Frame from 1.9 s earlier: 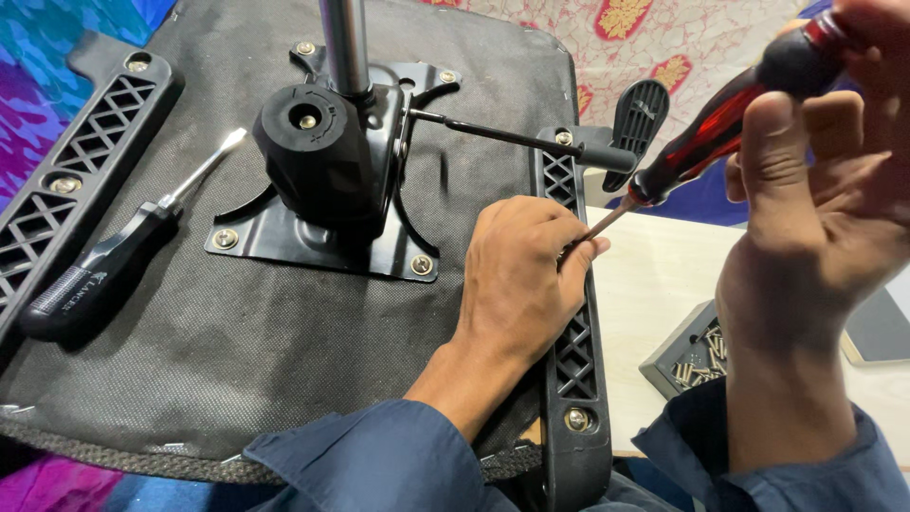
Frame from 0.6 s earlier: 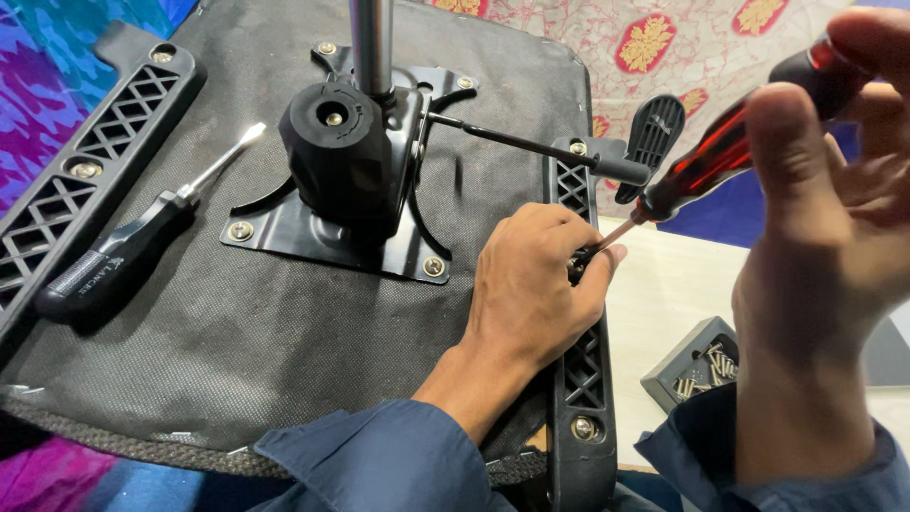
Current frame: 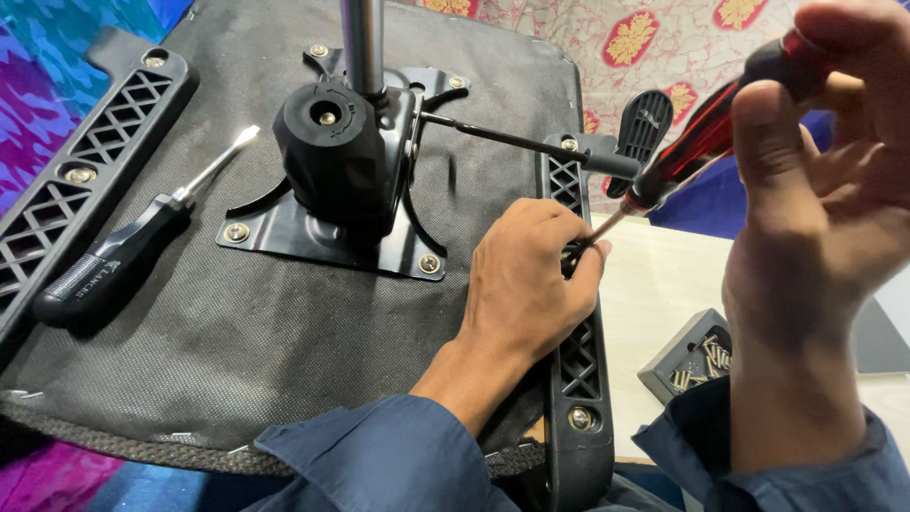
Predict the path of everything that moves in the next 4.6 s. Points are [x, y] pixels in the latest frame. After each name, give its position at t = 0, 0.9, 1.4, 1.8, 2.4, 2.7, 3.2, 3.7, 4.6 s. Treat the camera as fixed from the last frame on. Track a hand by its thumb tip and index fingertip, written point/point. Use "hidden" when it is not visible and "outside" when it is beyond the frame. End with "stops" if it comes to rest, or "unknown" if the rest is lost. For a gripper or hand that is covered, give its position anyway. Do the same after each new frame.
red and black handled screwdriver: [697, 145] [690, 151] [682, 154] [684, 152] [683, 162] [681, 161] [680, 162] stops
right hand: [764, 91]/[804, 41] [753, 104]/[800, 49] [750, 123]/[774, 82] [748, 134]/[769, 90] [742, 137]/[763, 94] [733, 142]/[752, 96] [733, 142]/[752, 96] [728, 146]/[747, 100] [725, 142]/[739, 97]

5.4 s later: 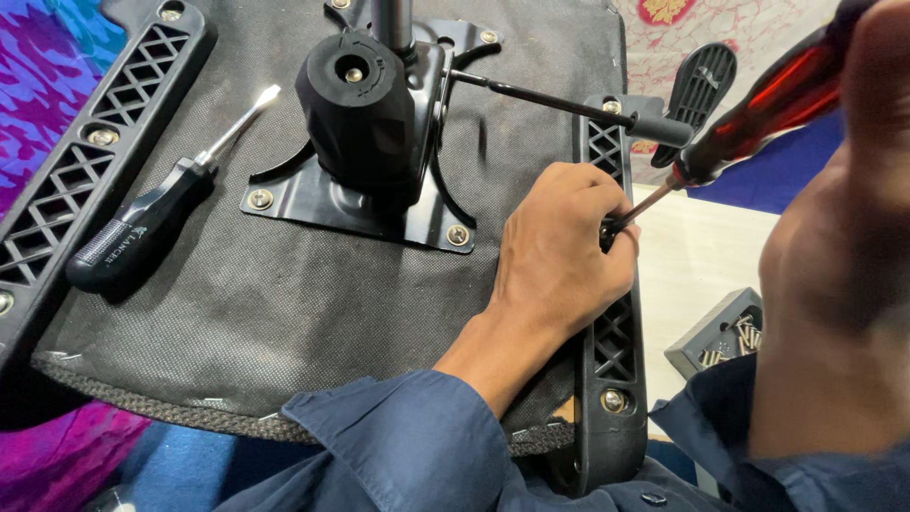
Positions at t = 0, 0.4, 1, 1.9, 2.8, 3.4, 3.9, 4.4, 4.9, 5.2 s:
red and black handled screwdriver: [744, 122] [745, 121] [742, 107] [740, 113] [751, 105] [771, 109] [777, 135] [732, 114] [740, 114] [735, 122]
left hand: [631, 227]/[621, 220] [623, 224]/[609, 220] [622, 229]/[602, 221] [624, 227]/[604, 219] [638, 229]/[603, 175] [638, 231]/[604, 190] [666, 218]/[671, 176] [639, 205]/[645, 187] [637, 207]/[630, 195] [642, 211]/[635, 177]
right hand: [821, 94]/[839, 37] [827, 90]/[842, 29] [837, 74]/[852, 11] [842, 77]/[855, 10] [879, 70]/outside [891, 75]/[888, 1] [874, 124]/[871, 49] [649, 169]/[681, 139] [641, 179]/[659, 163] [640, 192]/[646, 173]

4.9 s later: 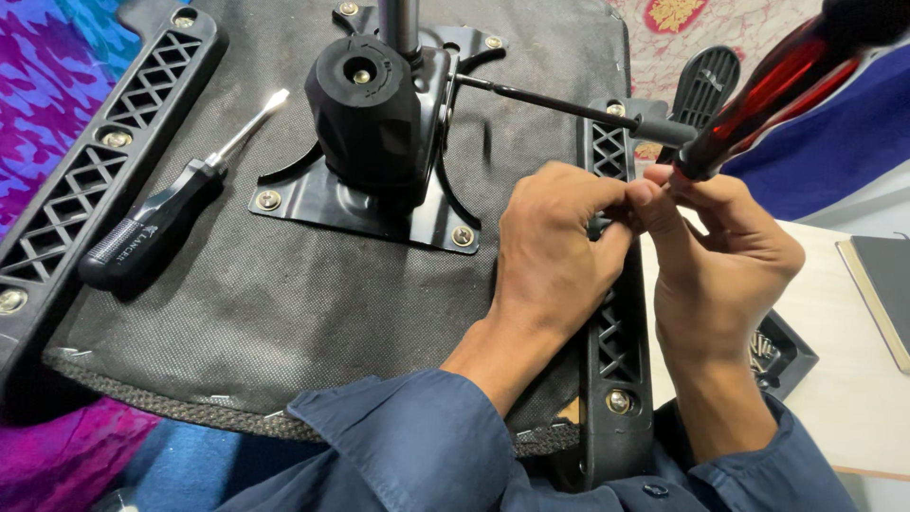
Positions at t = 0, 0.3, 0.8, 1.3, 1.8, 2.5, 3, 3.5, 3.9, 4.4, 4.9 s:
red and black handled screwdriver: [739, 118] [734, 126] [746, 96] [751, 94] [709, 76] [708, 82] [703, 83] [725, 84] [722, 88] [744, 78] [716, 81]
left hand: [639, 210]/[632, 198] [644, 213]/[636, 180] [660, 176]/[678, 127] [669, 176]/[676, 152] [658, 170]/[658, 143] [674, 165]/[669, 148] [669, 164]/[672, 128] [675, 172]/[678, 144] [686, 170]/[685, 148] [657, 170]/[676, 136] [666, 186]/[654, 158]
right hand: [643, 182]/[660, 166] [642, 195]/[648, 177] [644, 204]/[642, 180] [643, 215]/[652, 187] [662, 206]/[659, 183] [642, 207]/[653, 177] [639, 206]/[641, 181] [636, 215]/[643, 188] [630, 221]/[636, 194] [633, 220]/[646, 188] [630, 225]/[637, 196]

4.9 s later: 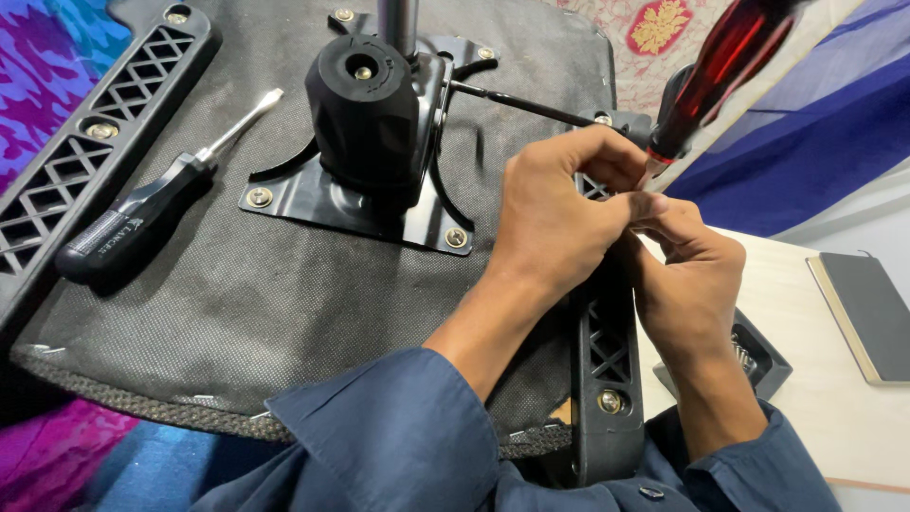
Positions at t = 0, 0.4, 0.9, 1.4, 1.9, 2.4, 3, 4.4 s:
red and black handled screwdriver: [695, 100] [717, 99] [722, 108] [714, 107] [694, 102] [690, 91] [719, 100] [710, 71]
left hand: [649, 197]/[638, 171] [660, 190]/[653, 169] [658, 194]/[647, 171] [651, 196]/[658, 174] [652, 194]/[643, 173] [651, 182]/[652, 156] [649, 189]/[643, 171] [646, 155]/[654, 139]

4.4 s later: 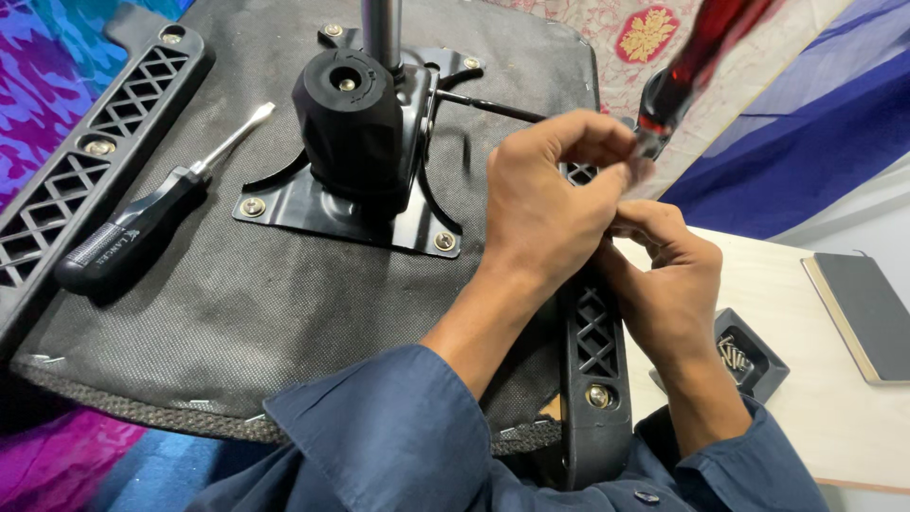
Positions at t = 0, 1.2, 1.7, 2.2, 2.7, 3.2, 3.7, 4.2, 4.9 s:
red and black handled screwdriver: [684, 75] [584, 91] [722, 149] [747, 167] [752, 185] [809, 209] [768, 216] [703, 184] [542, 134]
left hand: [628, 157]/[635, 142] [559, 153]/[552, 163] [626, 211]/[614, 194] [632, 220]/[611, 183] [616, 265]/[571, 188] [627, 330]/[580, 198] [616, 298]/[601, 246] [581, 268]/[588, 243] [448, 232]/[462, 212]
right hand: [591, 245]/[605, 210] [588, 245]/[606, 218] [681, 183]/[721, 147] [701, 176]/[752, 137] [705, 195]/[759, 147] [798, 215]/[774, 203] [742, 225]/[784, 193] [662, 212]/[772, 111] [502, 163]/[593, 57]

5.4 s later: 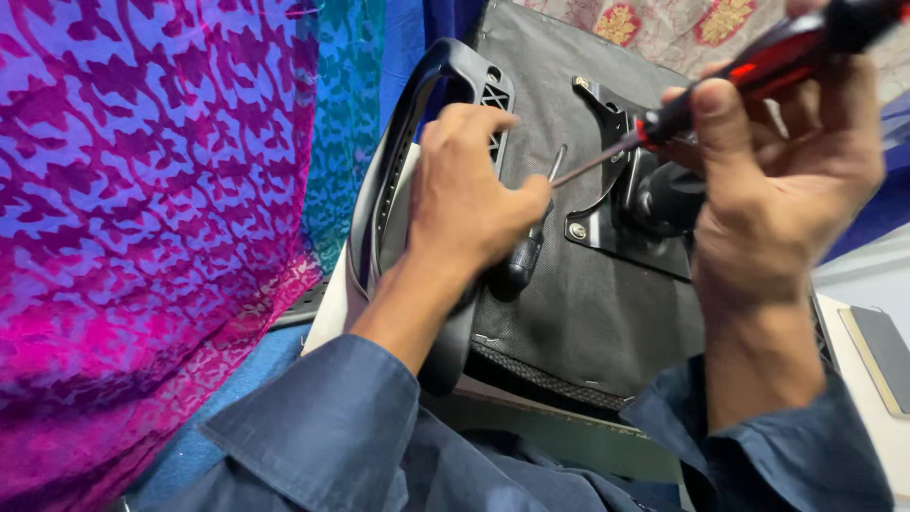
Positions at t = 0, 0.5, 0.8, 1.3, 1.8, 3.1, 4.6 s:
red and black handled screwdriver: [711, 97] [611, 68] [590, 71] [575, 64] [574, 71] [572, 64] [569, 71]
left hand: [532, 173]/[507, 121] [516, 204]/[417, 155] [518, 207]/[411, 149] [517, 159]/[507, 151] [520, 200]/[445, 115] [522, 206]/[439, 137] [522, 156]/[515, 135]
right hand: [702, 100]/[777, 45] [603, 64]/[654, 22] [579, 69]/[636, 10] [590, 71]/outside [607, 21]/outside [598, 11]/outside [613, 12]/outside

